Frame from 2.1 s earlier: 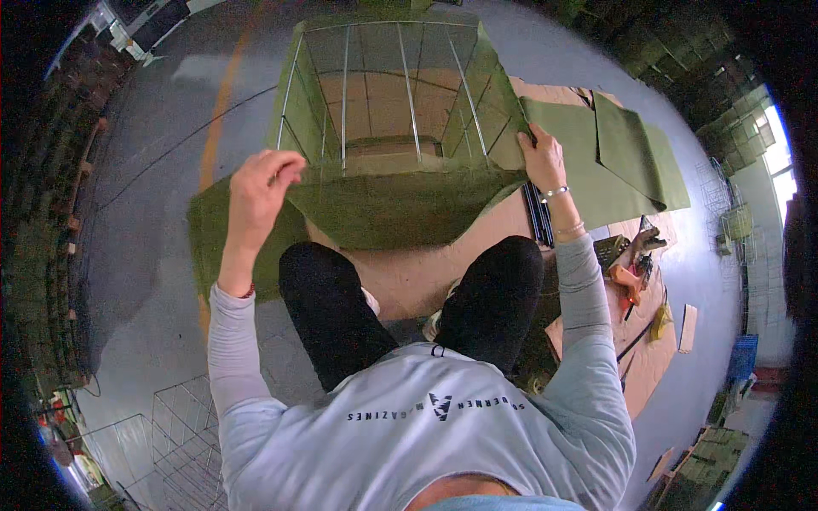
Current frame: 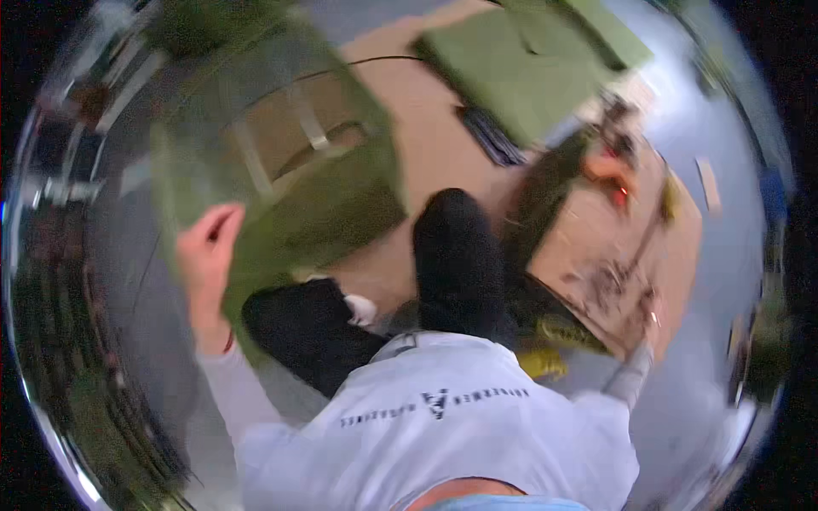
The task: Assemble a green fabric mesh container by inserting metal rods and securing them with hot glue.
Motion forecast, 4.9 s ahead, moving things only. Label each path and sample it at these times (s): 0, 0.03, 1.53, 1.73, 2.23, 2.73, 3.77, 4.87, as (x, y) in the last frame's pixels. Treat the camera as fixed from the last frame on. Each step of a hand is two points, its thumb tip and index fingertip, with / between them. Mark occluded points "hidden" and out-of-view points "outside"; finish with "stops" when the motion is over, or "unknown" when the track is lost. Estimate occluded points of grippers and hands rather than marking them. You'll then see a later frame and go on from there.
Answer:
black-handled scissors: (645, 310) (643, 309) (375, 171) (365, 169) (346, 157) (334, 148) (170, 214) (358, 69)
left hand: (219, 237)/(218, 230) (227, 221)/(225, 215) (177, 108)/(180, 109) (180, 109)/(184, 111) (180, 122)/(186, 122) (139, 154)/(150, 151) (65, 352)/(69, 347) unknown
right hand: (638, 283)/(642, 275) (640, 289)/(645, 284) (414, 187)/(408, 157) (402, 186)/(410, 158) (390, 164)/(403, 150) (393, 154)/(395, 136) (201, 219)/(201, 182) (384, 96)/(396, 60)

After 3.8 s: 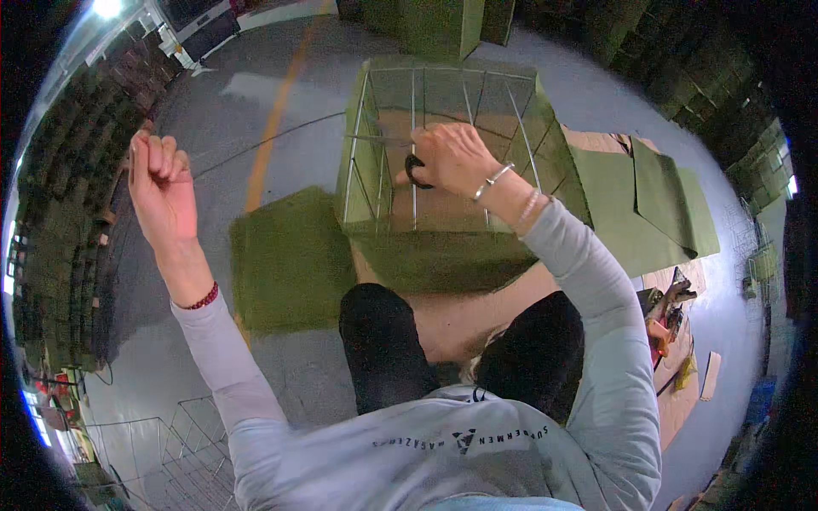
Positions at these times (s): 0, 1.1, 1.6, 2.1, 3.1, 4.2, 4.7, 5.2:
black-handled scissors: (403, 148) (617, 195) (641, 234) (640, 242) (619, 199) (656, 305) (636, 447) (639, 439)
right hand: (403, 176)/(428, 147) (598, 213)/(616, 195) (623, 243)/(638, 231) (623, 261)/(637, 249) (610, 223)/(627, 207) (648, 329)/(661, 322) (600, 483)/(610, 485) (631, 268)/(624, 263)

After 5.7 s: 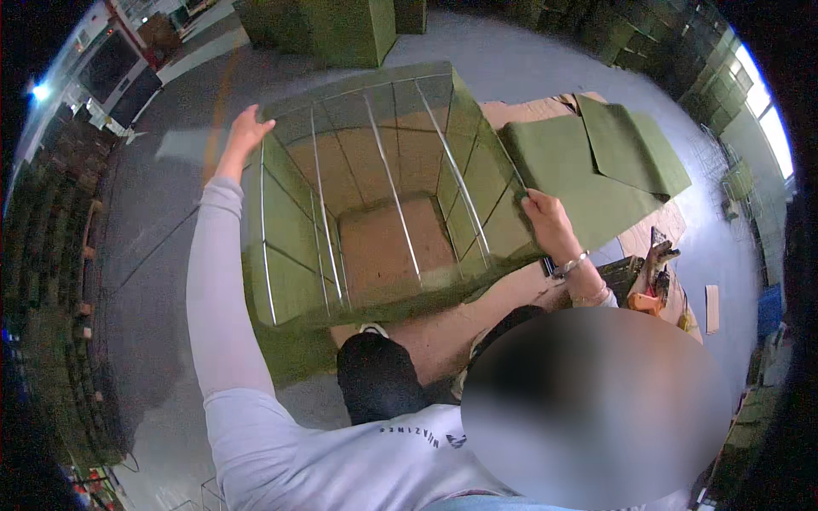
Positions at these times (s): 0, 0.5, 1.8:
green fabric mesh container with wire frame: (387, 201) (387, 189) (432, 198)
left hand: (272, 120)/(257, 110) (266, 100)/(257, 97) (308, 92)/(301, 83)
right hand: (525, 198)/(527, 201) (534, 153)/(535, 143) (579, 182)/(586, 163)

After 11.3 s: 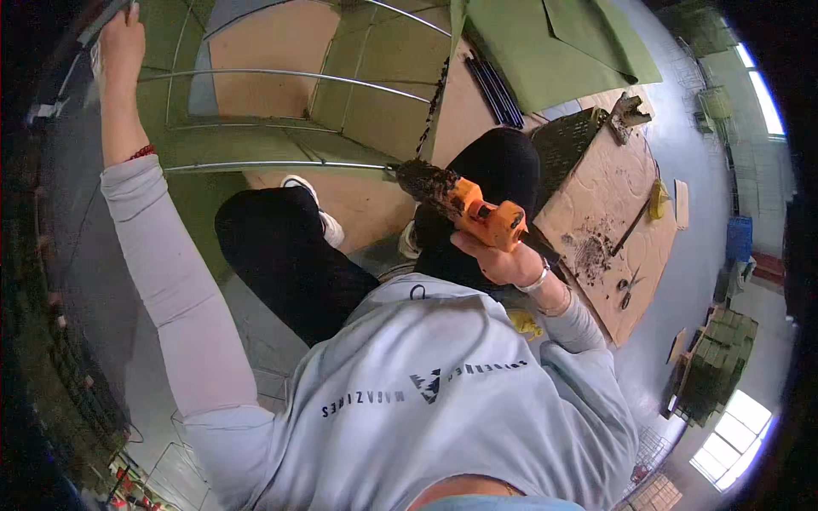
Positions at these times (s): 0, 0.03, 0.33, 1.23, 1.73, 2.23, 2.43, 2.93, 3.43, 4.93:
orange hot glue gun: (467, 207) (469, 206) (456, 212) (438, 204) (432, 204) (423, 199) (428, 194) (423, 202) (409, 202) (369, 196)
left hand: (126, 14)/(115, 17) (133, 8)/(122, 11) (135, 5)/(121, 12) outside/(141, 6) outside/(135, 7) (135, 9)/(126, 18) (130, 14)/(121, 21) (137, 12)/(128, 18) (140, 11)/(130, 16) outside/(143, 3)
right hand: (449, 247)/(455, 226) (450, 248)/(457, 227) (442, 253)/(447, 233) (424, 251)/(427, 224) (414, 252)/(416, 224) (405, 246)/(406, 224) (413, 243)/(412, 225) (412, 250)/(402, 232) (395, 253)/(391, 231) (355, 252)/(354, 223)

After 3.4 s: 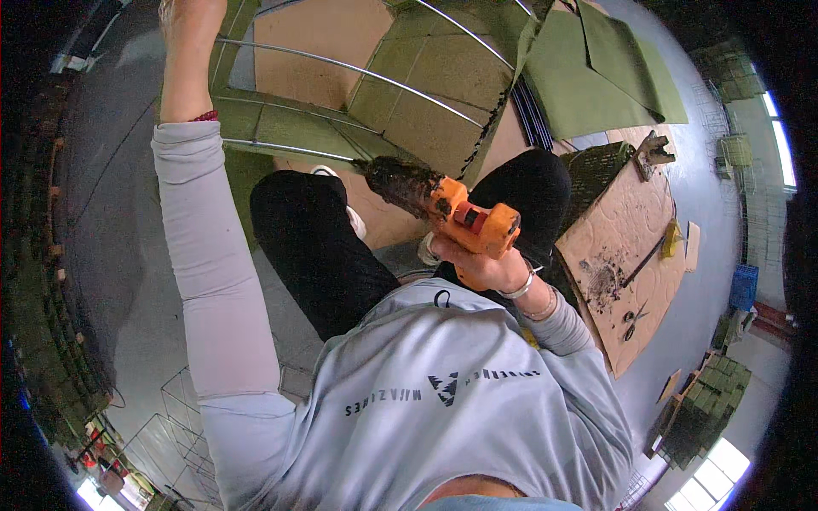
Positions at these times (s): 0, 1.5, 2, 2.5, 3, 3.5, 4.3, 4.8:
green fabric mesh container with wire frame: (348, 66) (353, 68) (354, 68) (354, 67) (359, 68) (342, 53) outside outside
orange hot glue gun: (447, 207) (412, 194) (392, 186) (377, 183) (370, 178) (620, 203) (640, 209) (625, 192)
right hand: (429, 254)/(426, 232) (394, 246)/(396, 218) (378, 240)/(381, 215) (357, 239)/(366, 212) (352, 234)/(359, 212) (614, 210)/(607, 188) (651, 209)/(641, 197) (647, 173)/(647, 187)

